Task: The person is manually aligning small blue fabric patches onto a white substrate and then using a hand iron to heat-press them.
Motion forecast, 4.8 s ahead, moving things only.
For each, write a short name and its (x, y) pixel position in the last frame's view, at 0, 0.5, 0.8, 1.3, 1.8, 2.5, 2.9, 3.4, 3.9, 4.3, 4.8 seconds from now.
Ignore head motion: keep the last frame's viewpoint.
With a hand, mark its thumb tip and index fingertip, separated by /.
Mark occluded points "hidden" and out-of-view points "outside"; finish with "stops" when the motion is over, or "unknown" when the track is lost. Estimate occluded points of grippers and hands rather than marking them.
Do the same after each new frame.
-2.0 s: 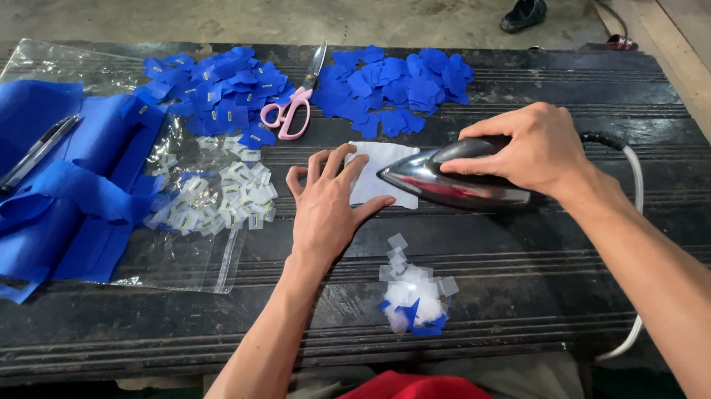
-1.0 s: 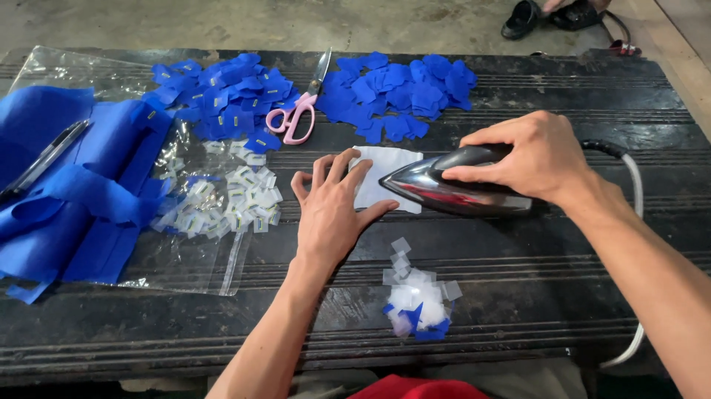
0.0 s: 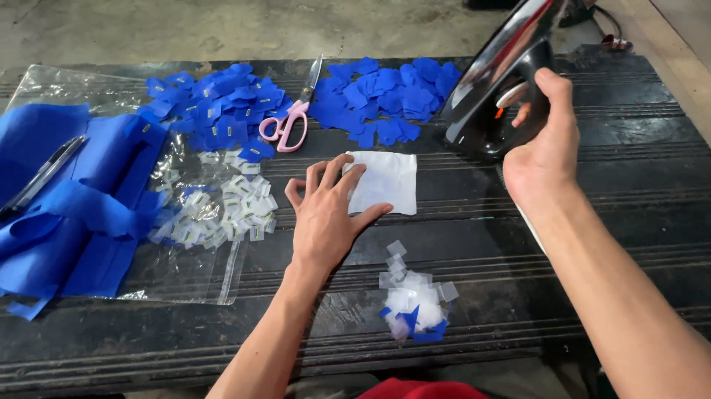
white square pressing cloth: (381, 183) (381, 183) (381, 183) (376, 177) (370, 174) (372, 171) (371, 167) (342, 160) (325, 149) stops
left hand: (390, 206)/(364, 173) (392, 208)/(363, 173) (391, 208)/(375, 183) (385, 212)/(372, 181) (373, 189)/(369, 191) (370, 185)/(369, 189) (364, 179)/(367, 183) (332, 189)/(341, 174) (336, 180)/(326, 161) (350, 182)/(351, 164) (382, 206)/(374, 185)
right hand: (543, 74)/(538, 95) (548, 87)/(537, 108) (541, 96)/(560, 113) (417, 180)/(416, 174) (399, 185)/(401, 186) (397, 191)/(390, 189) (398, 193)/(389, 193) (389, 193)/(384, 187) (387, 198)/(384, 197) (397, 187)/(391, 181) (385, 197)/(386, 186)

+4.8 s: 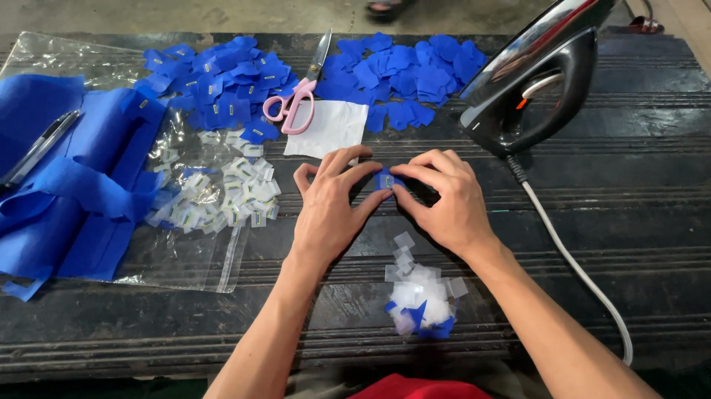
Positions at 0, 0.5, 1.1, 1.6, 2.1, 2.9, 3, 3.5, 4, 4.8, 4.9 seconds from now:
small blue fabric patch: (387, 181) (386, 180) (387, 181) (389, 182) (391, 183) (383, 176) (382, 176) (382, 176) (380, 175) (229, 120) (210, 113)
translucent square label film: (387, 181) (386, 180) (388, 181) (407, 185) hidden hidden hidden hidden hidden hidden hidden
left hand: (390, 195)/(382, 172) (390, 193)/(380, 171) (390, 196)/(381, 171) (390, 196)/(381, 172) (389, 192)/(380, 181) (380, 186)/(366, 141) (379, 185)/(363, 140) (378, 182)/(363, 143) (375, 179)/(358, 147) (199, 117)/(190, 114) (201, 124)/(187, 118)
right hand: (393, 185)/(395, 174) (392, 185)/(394, 172) (392, 186)/(393, 173) (410, 182)/(417, 182) (406, 209)/(403, 193) (385, 170)/(390, 151) (386, 171)/(389, 152) (389, 172)/(388, 148) (393, 168)/(388, 152) (409, 167)/(396, 158) (409, 169)/(396, 159)

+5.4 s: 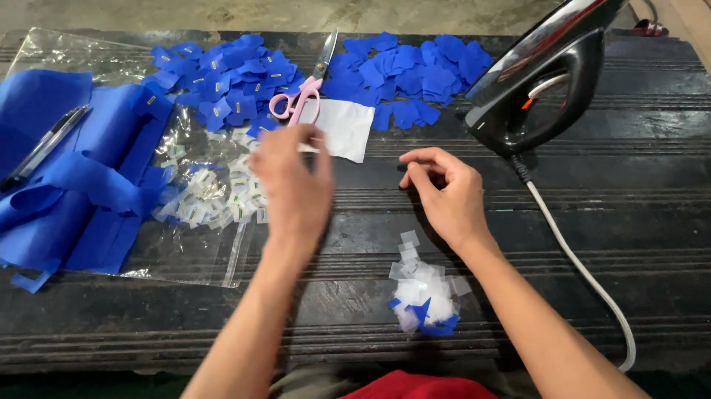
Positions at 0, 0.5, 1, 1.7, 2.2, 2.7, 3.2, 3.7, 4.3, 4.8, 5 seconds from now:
small blue fabric patch: hidden hidden (396, 150) (388, 167) (386, 166) (389, 171) (391, 176) stops
small blue fabric patch: hidden hidden (408, 146) (408, 136) (417, 127) stops
small blue fabric patch: hidden hidden (404, 141) (415, 109) stops
left hand: (319, 145)/(321, 134) (385, 174)/(368, 152) (366, 184)/(387, 157) (359, 181)/(381, 169) (350, 181)/(380, 175) (350, 179)/(382, 176) (385, 188)/(384, 183) (383, 184)/(385, 180) (380, 181)/(382, 176) (335, 162)/(339, 154) (284, 171)/(273, 165)
right hand: (411, 168)/(398, 164) (405, 145)/(403, 124) (405, 176)/(397, 164) (416, 162)/(405, 150) (381, 177)/(388, 176) (387, 239)/(400, 238) (398, 179)/(397, 164) (404, 176)/(400, 168) (403, 179)/(398, 168) (407, 171)/(403, 165) (402, 175)/(401, 167)

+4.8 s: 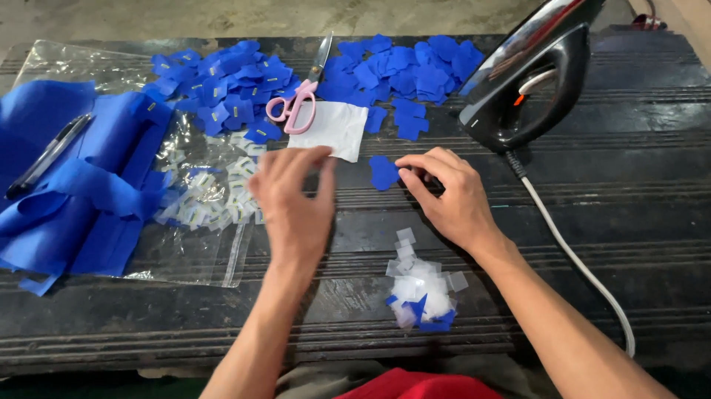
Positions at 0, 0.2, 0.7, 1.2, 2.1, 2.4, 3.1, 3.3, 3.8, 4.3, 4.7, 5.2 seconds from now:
translucent square label film: hidden hidden (270, 155) (398, 168) (395, 168) (392, 170) (397, 171) (396, 168) (398, 167) (400, 166) (383, 168) (385, 172)
left hand: (330, 163)/(333, 154) (281, 173)/(270, 167) (269, 159)/(272, 156) (396, 171)/(398, 164) (386, 171)/(390, 160) (387, 171)/(389, 157) (396, 177)/(396, 159) (393, 173)/(392, 162) (390, 170)/(394, 163) (383, 170)/(380, 161) (376, 182)/(375, 162) (379, 184)/(374, 162)
right hand: (401, 170)/(398, 165) (397, 174)/(395, 166) (399, 174)/(396, 165) (391, 182)/(397, 150) (393, 179)/(401, 161) (389, 184)/(396, 183) (392, 180)/(402, 179) (395, 178)/(401, 172) (402, 175)/(398, 176) (402, 175)/(402, 167) (386, 175)/(382, 168) (387, 177)/(385, 159)

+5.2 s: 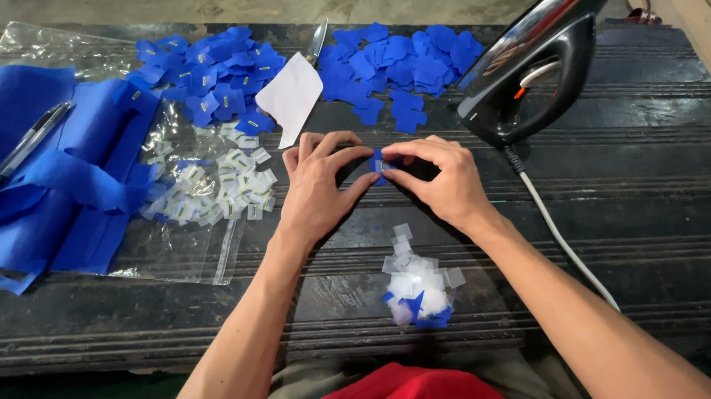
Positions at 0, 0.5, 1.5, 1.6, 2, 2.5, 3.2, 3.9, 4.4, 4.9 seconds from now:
left hand: (375, 179)/(371, 156) (375, 179)/(371, 158) (376, 179)/(370, 157) (377, 179)/(371, 157) (377, 179)/(370, 157) (376, 179)/(371, 157) (375, 178)/(371, 157) (376, 180)/(375, 157) (376, 179)/(375, 169) (375, 179)/(373, 170)

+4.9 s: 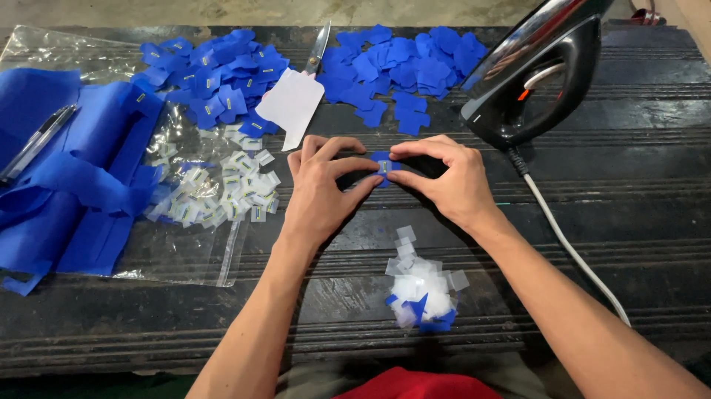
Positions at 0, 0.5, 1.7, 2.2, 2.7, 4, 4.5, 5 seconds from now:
white square pressing cloth: (291, 105) (291, 105) (330, 116) (376, 134) (380, 160) (381, 166) stops
left hand: (378, 181)/(377, 172) (376, 179)/(377, 170) (335, 159)/(334, 146) (369, 166)/(373, 156) (346, 150)/(348, 151) (355, 166)/(350, 158) (376, 186)/(367, 158) (381, 183)/(369, 160)
right hand: (387, 174)/(390, 152) (389, 175)/(392, 151) (391, 176)/(394, 143) (420, 143)/(411, 108) (423, 145)/(407, 144) (404, 176)/(409, 155) (404, 176)/(408, 155) (557, 107)/(598, 115)

